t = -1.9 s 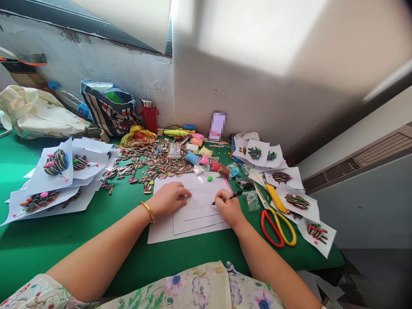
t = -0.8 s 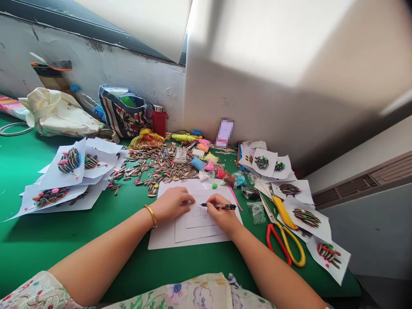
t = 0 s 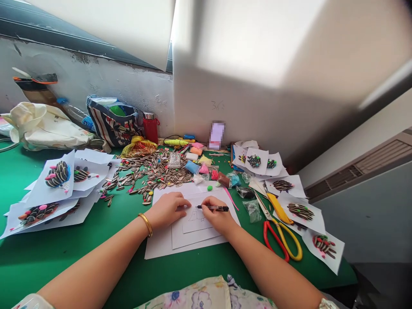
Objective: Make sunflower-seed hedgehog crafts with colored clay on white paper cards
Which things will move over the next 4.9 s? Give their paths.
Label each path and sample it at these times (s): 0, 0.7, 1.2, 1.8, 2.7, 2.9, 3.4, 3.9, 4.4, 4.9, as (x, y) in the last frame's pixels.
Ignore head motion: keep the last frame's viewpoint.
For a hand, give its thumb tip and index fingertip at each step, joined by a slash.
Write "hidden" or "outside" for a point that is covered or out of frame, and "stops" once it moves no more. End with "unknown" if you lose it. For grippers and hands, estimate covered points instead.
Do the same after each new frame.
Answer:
right hand: (204, 206)/(202, 209) (207, 208)/(205, 211) (207, 205)/(205, 207) (208, 208)/(206, 210) (209, 210)/(207, 212) (208, 210)/(207, 212) (207, 214)/(205, 216) stops

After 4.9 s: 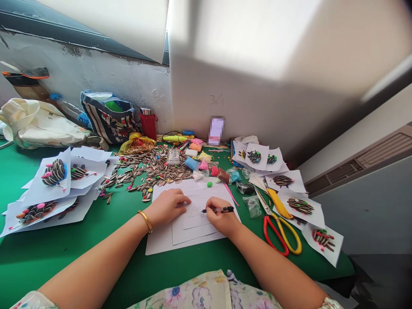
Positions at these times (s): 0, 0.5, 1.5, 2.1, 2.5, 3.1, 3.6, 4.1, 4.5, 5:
right hand: (210, 210)/(207, 213) (211, 210)/(208, 213) (211, 209)/(210, 212) (212, 207)/(211, 211) (211, 207)/(209, 210) (209, 205)/(207, 208) (208, 204)/(206, 207) stops

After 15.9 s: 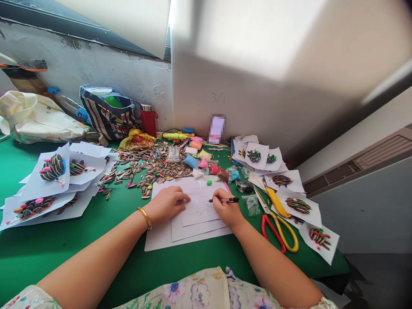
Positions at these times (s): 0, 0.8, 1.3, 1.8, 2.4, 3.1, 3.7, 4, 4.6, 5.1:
black pen: (224, 200) (225, 200) (225, 200) (225, 200) (225, 199) (226, 199) (226, 199) (226, 199) (223, 205) (230, 211)
right hand: (216, 198)/(215, 202) (218, 200)/(217, 204) (218, 200)/(218, 204) (218, 198)/(216, 202) (216, 196)/(215, 201) (219, 199)/(218, 202) (219, 200)/(219, 203) (218, 201)/(218, 204) (226, 202)/(213, 194) (219, 187)/(213, 182)

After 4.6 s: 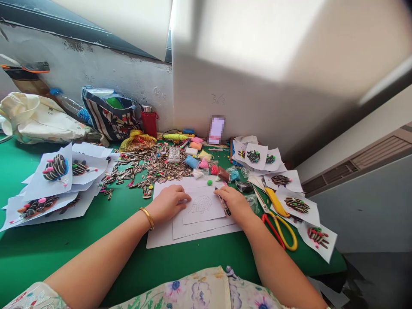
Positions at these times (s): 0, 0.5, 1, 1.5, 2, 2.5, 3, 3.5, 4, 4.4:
black pen: (223, 204) (230, 211) hidden hidden hidden hidden hidden hidden hidden hidden
small bag of white clay: (198, 173) (198, 173) (198, 171) (199, 177) (194, 190) (198, 192) (200, 188) (203, 189) stops
left hand: (185, 205)/(191, 202) (185, 202)/(190, 201) (185, 200)/(189, 200) (194, 185)/(193, 182) (195, 183)/(193, 179) (196, 189)/(192, 184) (195, 188)/(193, 185) (195, 188)/(193, 190) (198, 192)/(196, 194) (196, 188)/(194, 192)
right hand: (226, 202)/(213, 194) (219, 187)/(213, 182) (200, 172)/(198, 171) (205, 176)/(201, 169) (200, 191)/(196, 194) (200, 195)/(200, 200) (205, 191)/(200, 178) (203, 190)/(203, 186) (203, 190)/(202, 188) (199, 195)/(200, 188)

